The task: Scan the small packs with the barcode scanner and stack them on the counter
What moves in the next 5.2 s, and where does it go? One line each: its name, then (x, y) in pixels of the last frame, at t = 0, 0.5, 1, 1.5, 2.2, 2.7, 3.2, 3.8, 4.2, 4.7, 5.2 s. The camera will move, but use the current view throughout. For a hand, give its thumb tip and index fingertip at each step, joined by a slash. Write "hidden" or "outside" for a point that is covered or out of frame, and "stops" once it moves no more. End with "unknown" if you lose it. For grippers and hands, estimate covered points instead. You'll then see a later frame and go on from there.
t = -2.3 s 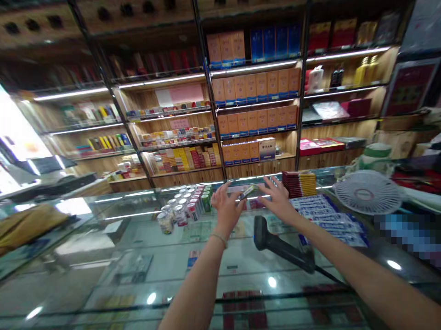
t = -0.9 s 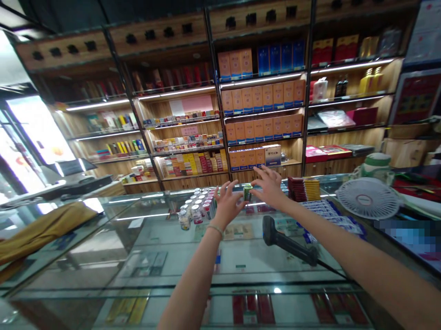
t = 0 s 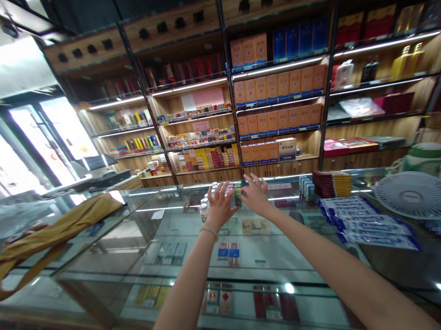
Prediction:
left hand: (237, 208)/(235, 192) (234, 209)/(236, 195) (233, 208)/(234, 198) (235, 208)/(235, 198) (235, 207)/(235, 198) (236, 202)/(231, 186) (231, 191)/(226, 178) (260, 183)/(255, 169) (286, 176)/(281, 163) (295, 171)/(290, 158) (304, 185)/(305, 174)
right hand: (241, 195)/(241, 195) (240, 199)/(240, 199) (241, 201)/(241, 198) (242, 207)/(244, 205) (242, 205)/(243, 203) (243, 201)/(247, 186) (240, 188)/(242, 173) (274, 181)/(274, 166) (302, 179)/(302, 164) (313, 178)/(310, 165) (316, 185)/(313, 174)

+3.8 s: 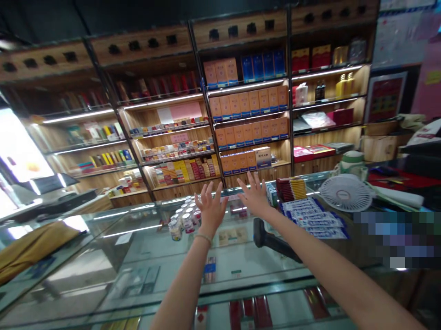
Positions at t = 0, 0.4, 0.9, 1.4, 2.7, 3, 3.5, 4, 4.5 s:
light blue gum pack: (275, 199) (275, 199) (275, 199) (275, 199) (268, 195) (263, 196) (256, 198) (255, 204) (253, 205)
left hand: (226, 197)/(221, 184) (249, 189)/(244, 176) (258, 182)/(253, 172) (268, 194)/(269, 185) (265, 198)/(265, 189) (259, 202)/(259, 193) (252, 204)/(251, 199) (248, 208)/(247, 203) (246, 209)/(246, 205)
right hand: (240, 194)/(239, 180) (265, 190)/(263, 176) (275, 188)/(272, 176) (279, 194)/(276, 183) (272, 192)/(272, 189) (267, 195)/(267, 191) (266, 198)/(265, 194) (265, 204)/(264, 199) (261, 207)/(258, 194)

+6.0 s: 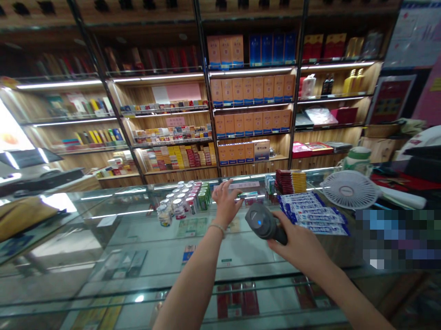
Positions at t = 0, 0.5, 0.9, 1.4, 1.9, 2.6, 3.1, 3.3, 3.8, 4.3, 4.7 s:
light blue gum pack: (249, 194) (248, 194) (248, 194) (248, 195) (248, 193) (245, 192) (249, 195) (248, 194) (238, 190) (219, 192) (214, 191)
black handheld barcode scanner: (268, 226) (265, 221) (263, 223) (261, 229) (269, 238) stops
left hand: (241, 199)/(241, 194) (241, 199)/(241, 194) (240, 199)/(241, 194) (240, 199)/(241, 194) (240, 198)/(240, 193) (240, 198)/(240, 194) (246, 202)/(244, 200) (246, 201)/(244, 193) (232, 187)/(231, 181) (214, 188)/(214, 185) (209, 187)/(210, 186)
right hand: (273, 237)/(270, 223) (272, 232)/(270, 224) (266, 230)/(267, 220) (258, 238)/(264, 224) (262, 203)/(261, 186) (256, 198)/(252, 188) (254, 194)/(254, 191) (253, 190)/(252, 188) (240, 184)/(241, 184) (220, 187)/(222, 188) (215, 186)/(217, 187)

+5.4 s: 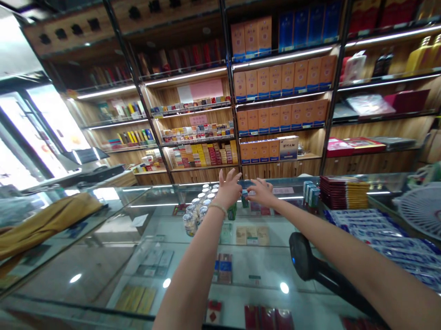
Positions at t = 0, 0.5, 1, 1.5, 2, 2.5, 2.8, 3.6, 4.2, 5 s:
left hand: (239, 194)/(241, 194) (240, 198)/(242, 189) (241, 201)/(242, 194) (241, 197)/(242, 191) (241, 196)/(242, 185) (251, 195)/(251, 183) (268, 193)/(270, 179) (301, 182)/(302, 168) (305, 194)/(308, 181) (308, 200)/(313, 189)
right hand: (246, 198)/(247, 194) (251, 205)/(250, 195) (247, 206)/(249, 204) (246, 201)/(247, 200) (246, 200)/(248, 195) (260, 201)/(257, 186) (279, 201)/(275, 184) (314, 188)/(311, 174) (319, 195)/(318, 180) (321, 191)/(320, 187)

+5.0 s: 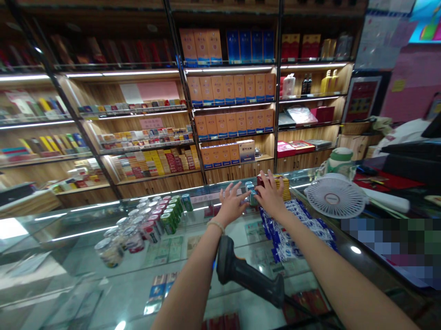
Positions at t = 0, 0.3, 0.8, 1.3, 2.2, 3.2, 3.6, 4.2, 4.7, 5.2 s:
light blue gum pack: (252, 196) (251, 196) (229, 207) (222, 209) stops
black handheld barcode scanner: (245, 274) (245, 274) (245, 274) (245, 274) (245, 274) (239, 267) (237, 265) (245, 256) (236, 259) (236, 263)
left hand: (246, 204)/(250, 193) (245, 201)/(246, 192) (223, 216)/(224, 206) (218, 219)/(217, 213) (211, 216)/(210, 210) stops
right hand: (256, 194)/(255, 190) (253, 193)/(253, 191) (233, 205)/(233, 201) (231, 206)/(231, 201) (238, 208)/(235, 198) (235, 282)/(241, 256) (242, 280)/(241, 263) (250, 279)/(249, 258) (244, 274)/(238, 254) (235, 275)/(238, 255)

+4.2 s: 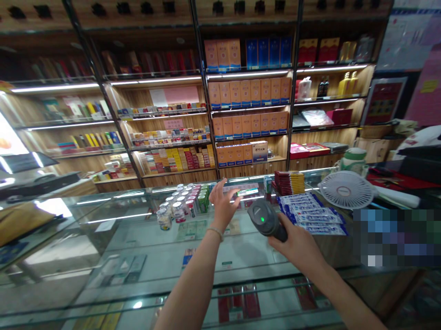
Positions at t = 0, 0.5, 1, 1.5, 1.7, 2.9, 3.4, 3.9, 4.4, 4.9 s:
light blue gum pack: (247, 192) (247, 191) (247, 191) (247, 191) (246, 189) (242, 185) (228, 184) (217, 193) (214, 194) (212, 196)
black handheld barcode scanner: (268, 223) (261, 226) (259, 231) (268, 239) stops
left hand: (239, 197)/(238, 192) (238, 197)/(238, 191) (238, 197)/(238, 191) (238, 196)/(238, 190) (238, 195)/(238, 189) (240, 195)/(238, 191) (227, 193)/(223, 177) (220, 202)/(211, 181) (214, 203)/(206, 185) (214, 206)/(211, 190)
right hand: (273, 236)/(272, 223) (267, 235)/(263, 222) (260, 238)/(261, 225) (261, 208)/(263, 197) (259, 199)/(259, 187) (246, 182)/(245, 179) (231, 182)/(232, 181) (219, 193)/(220, 191) (215, 190)/(217, 190) (214, 193)/(216, 191)

